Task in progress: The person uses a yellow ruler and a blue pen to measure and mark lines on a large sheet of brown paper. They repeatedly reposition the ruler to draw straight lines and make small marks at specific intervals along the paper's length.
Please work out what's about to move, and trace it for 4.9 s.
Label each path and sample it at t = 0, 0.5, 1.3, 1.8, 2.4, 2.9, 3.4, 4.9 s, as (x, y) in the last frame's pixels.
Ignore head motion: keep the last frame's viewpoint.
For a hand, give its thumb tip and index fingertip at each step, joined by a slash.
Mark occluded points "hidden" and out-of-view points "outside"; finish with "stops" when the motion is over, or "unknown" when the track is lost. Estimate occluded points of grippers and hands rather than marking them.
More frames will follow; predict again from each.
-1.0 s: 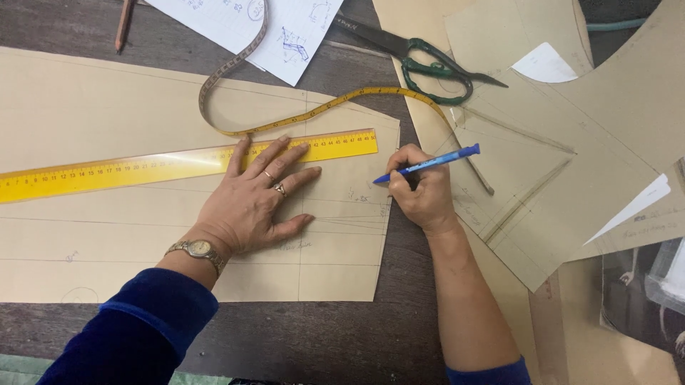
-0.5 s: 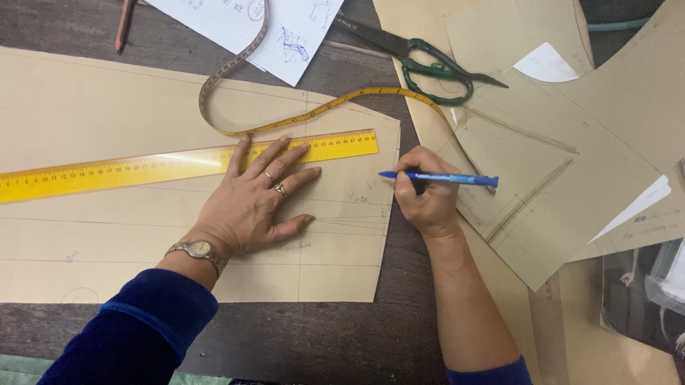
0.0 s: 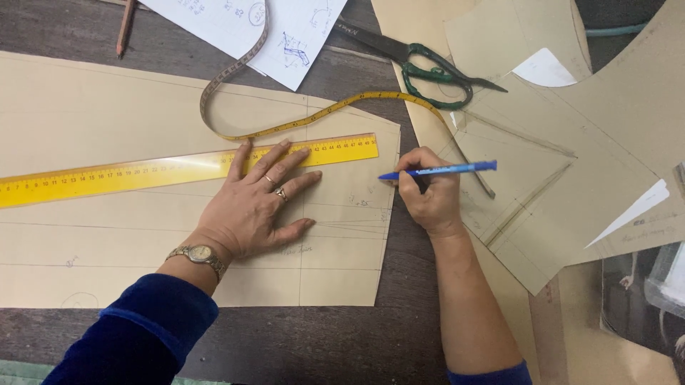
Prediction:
right hand: (398, 168)/(397, 172) (394, 172)/(394, 176) (398, 169)/(397, 173) (398, 165)/(396, 168) (401, 166)/(399, 169) (401, 166)/(400, 168) (401, 166)/(399, 170) (423, 141)/(412, 130)

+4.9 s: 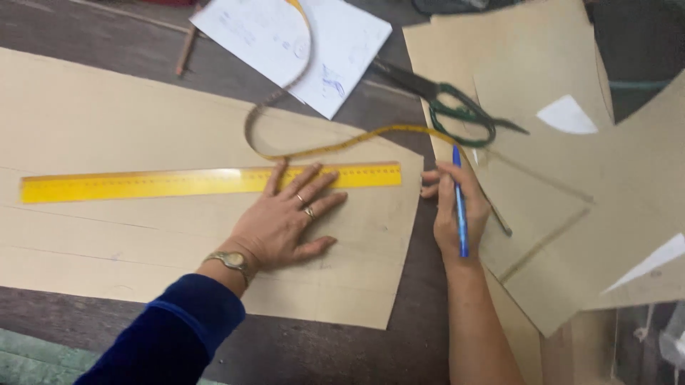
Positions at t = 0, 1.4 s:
blue pen: (460, 201) (383, 142)
yellow measuring tape: (294, 155) (312, 116)
left hand: (334, 243)/(345, 195) (258, 264)/(281, 233)
right hand: (449, 176)/(439, 165) (360, 118)/(358, 105)

